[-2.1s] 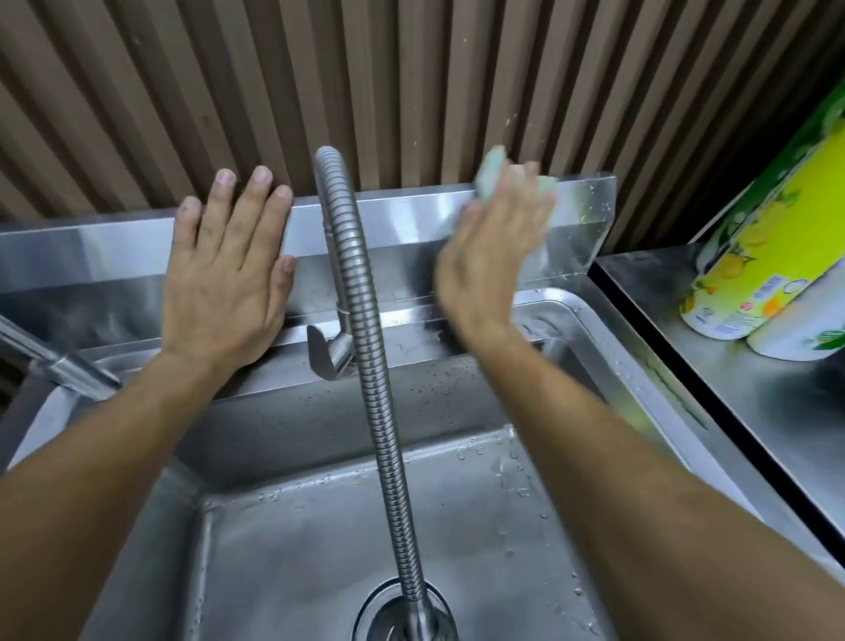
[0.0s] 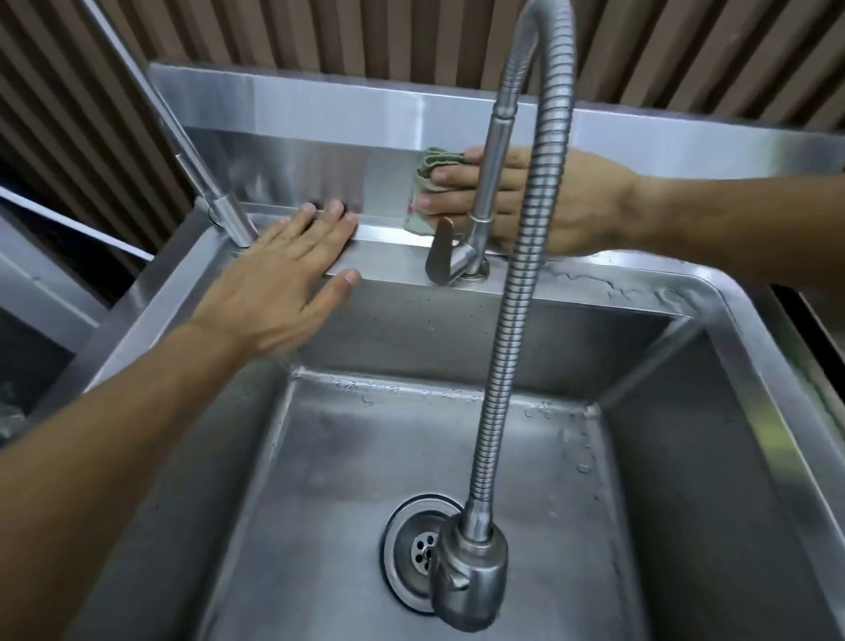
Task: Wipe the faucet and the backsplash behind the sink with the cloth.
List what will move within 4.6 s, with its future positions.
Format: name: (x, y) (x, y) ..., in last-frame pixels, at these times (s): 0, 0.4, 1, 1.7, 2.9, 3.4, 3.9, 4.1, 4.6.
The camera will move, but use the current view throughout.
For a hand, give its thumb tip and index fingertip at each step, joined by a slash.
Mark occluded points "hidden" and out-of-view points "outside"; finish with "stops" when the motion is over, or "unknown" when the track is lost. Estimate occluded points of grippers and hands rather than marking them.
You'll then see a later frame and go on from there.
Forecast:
green cloth: hidden (460, 180) (615, 186) (837, 112) (440, 221) (448, 218) (458, 214) (446, 215) (453, 217)
left hand: (350, 270)/(349, 211) (353, 266)/(348, 214) (351, 264)/(351, 215) (344, 267)/(346, 229) (352, 265)/(348, 213) (357, 266)/(350, 213) (363, 273)/(351, 210) (376, 288)/(366, 216) (401, 300)/(392, 223)

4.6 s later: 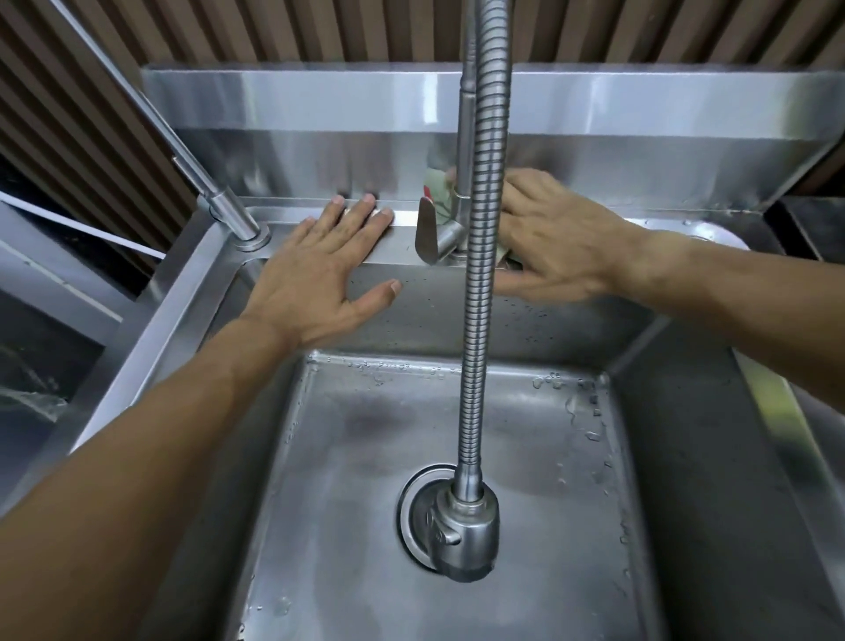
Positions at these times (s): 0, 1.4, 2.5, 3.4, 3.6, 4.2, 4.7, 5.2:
green cloth: (441, 194) hidden (555, 232) (621, 217) (570, 209) (605, 71) (684, 74) (588, 189)
left hand: (396, 281)/(384, 206) (375, 288)/(359, 205) (410, 289)/(409, 208) (535, 125)/(604, 74) (533, 123)/(608, 61) (537, 122)/outside (534, 131)/(606, 54) (577, 132)/(678, 79)
right hand: (470, 267)/(461, 197) (480, 250)/(474, 228) (585, 213)/(599, 178) (605, 220)/(648, 210) (533, 235)/(555, 210) (560, 122)/(617, 49) (634, 103)/(695, 55) (575, 231)/(609, 198)

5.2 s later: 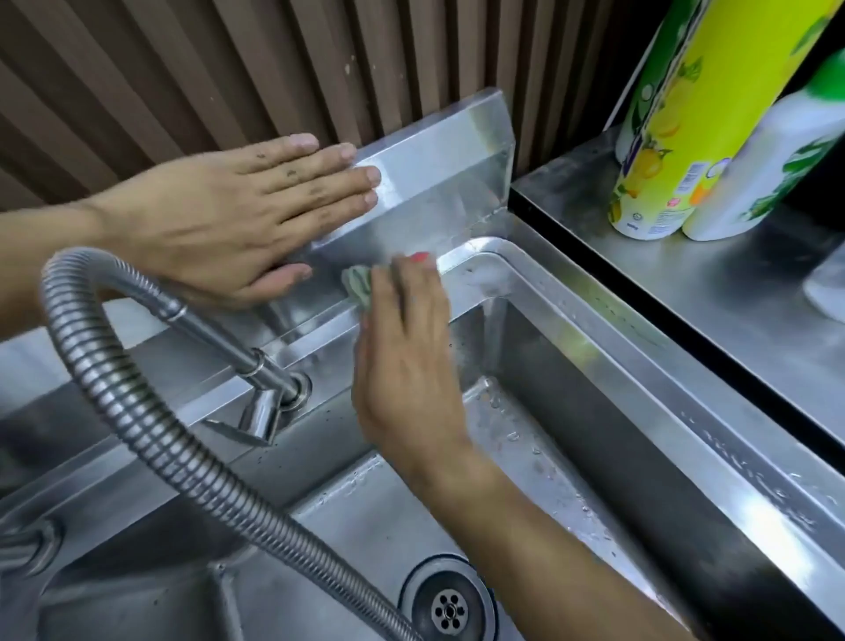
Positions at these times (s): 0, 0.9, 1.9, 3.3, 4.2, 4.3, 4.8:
green cloth: (364, 283) (485, 214) (530, 278) (511, 284) (461, 329) (496, 372) (558, 466)
left hand: (318, 249)/(369, 168) (326, 255)/(383, 183) (332, 266)/(388, 190) (408, 246)/(463, 176) (471, 215)/(492, 195) unknown
right hand: (378, 325)/(387, 278) (494, 238)/(525, 198) (541, 298)/(570, 259) (523, 303)/(544, 266) (464, 297)/(439, 307) (474, 327)/(449, 336) (511, 448)/(498, 460)

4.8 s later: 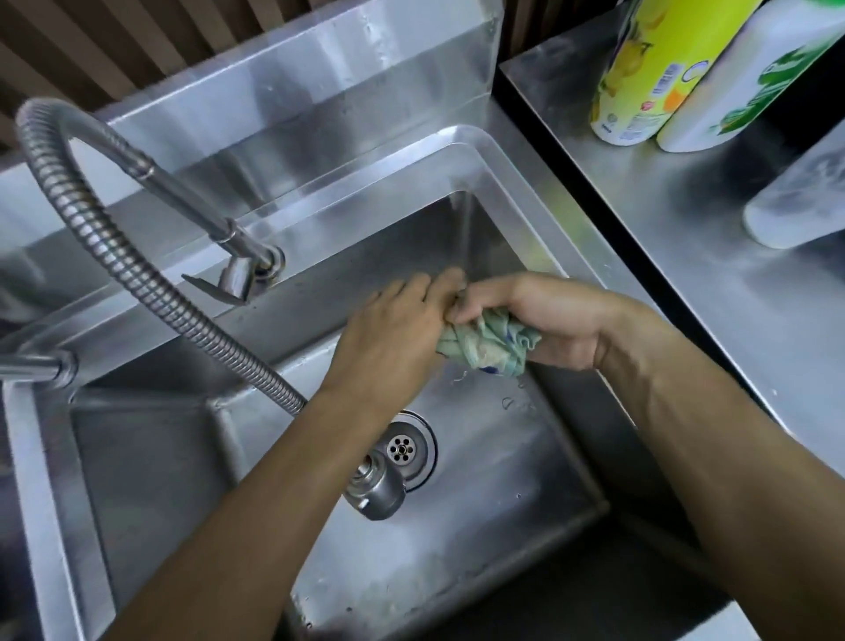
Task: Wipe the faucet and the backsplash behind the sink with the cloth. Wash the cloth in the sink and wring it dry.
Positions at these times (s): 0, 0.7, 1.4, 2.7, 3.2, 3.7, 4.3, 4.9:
green cloth: (486, 341) (422, 338) (419, 329) hidden hidden (262, 67) (319, 198) (307, 199)
left hand: (430, 364)/(443, 282) (422, 362)/(411, 369) (421, 351)/(418, 329) unknown
right hand: (445, 322)/(434, 330) (437, 335)/(440, 337) (434, 354)/(440, 315) unknown

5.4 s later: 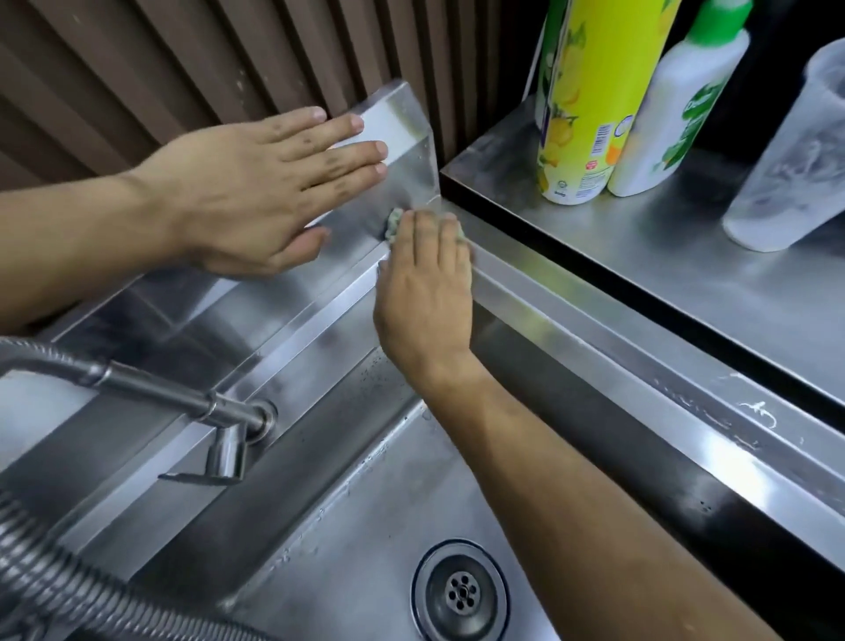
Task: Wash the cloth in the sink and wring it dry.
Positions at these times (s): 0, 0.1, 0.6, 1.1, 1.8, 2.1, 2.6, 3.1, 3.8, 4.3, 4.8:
green cloth: (397, 225) (401, 222) (428, 135) (478, 258) (487, 262) (573, 320) (633, 366) (683, 403) (743, 440) (767, 484) outside
left hand: (334, 223)/(377, 145) (335, 220)/(378, 142) (334, 220)/(376, 139) (376, 206)/(422, 161) (470, 263)/(462, 215) (491, 273)/(492, 222) (510, 281)/(505, 227) (621, 363)/(632, 294) (650, 400)/(669, 324) (660, 403)/(674, 324) (772, 448)/(772, 367)
right hand: (403, 258)/(419, 207) (417, 248)/(419, 208) (439, 175)/(449, 112) (476, 296)/(504, 239) (501, 281)/(511, 226) (584, 365)/(598, 295) (648, 418)/(666, 340) (717, 452)/(712, 369) (793, 483)/(773, 398) (838, 531)/(788, 438) outside

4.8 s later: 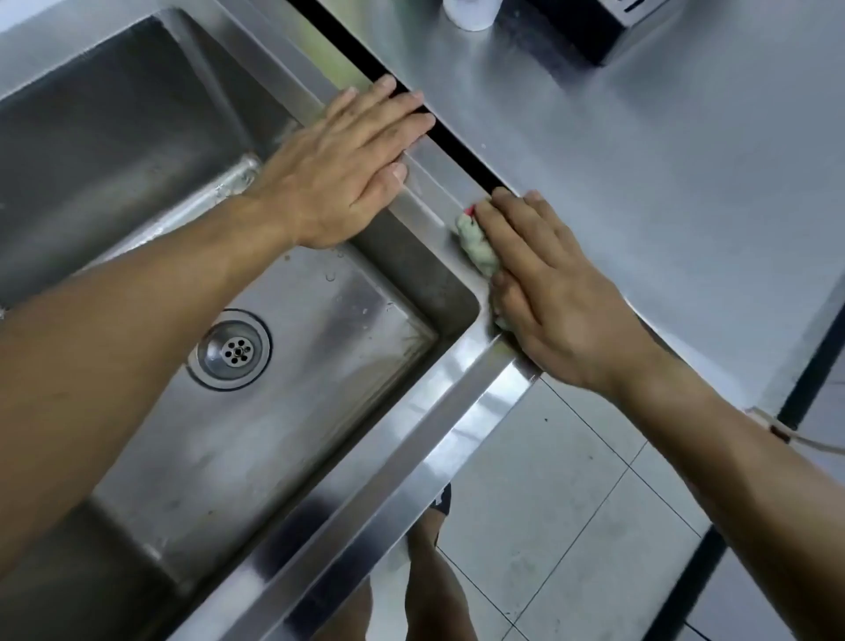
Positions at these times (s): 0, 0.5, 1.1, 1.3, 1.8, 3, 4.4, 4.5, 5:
green cloth: (477, 247) (474, 322) (511, 254) (459, 319) (353, 253) (107, 236) (186, 394) (194, 392) (217, 388)
left hand: (402, 165)/(425, 112) (429, 173)/(421, 101) (425, 171)/(419, 105) (423, 171)/(416, 107) (341, 187)/(341, 122) outside (135, 355)/(169, 380) (141, 359)/(173, 378) (152, 375)/(192, 391)
right hand: (503, 265)/(493, 203) (487, 364)/(473, 305) (524, 307)/(521, 242) (492, 346)/(465, 288) (385, 255)/(340, 240) (154, 231)/(64, 214) (136, 348)/(158, 367) (139, 341)/(171, 365) (173, 348)/(207, 358)

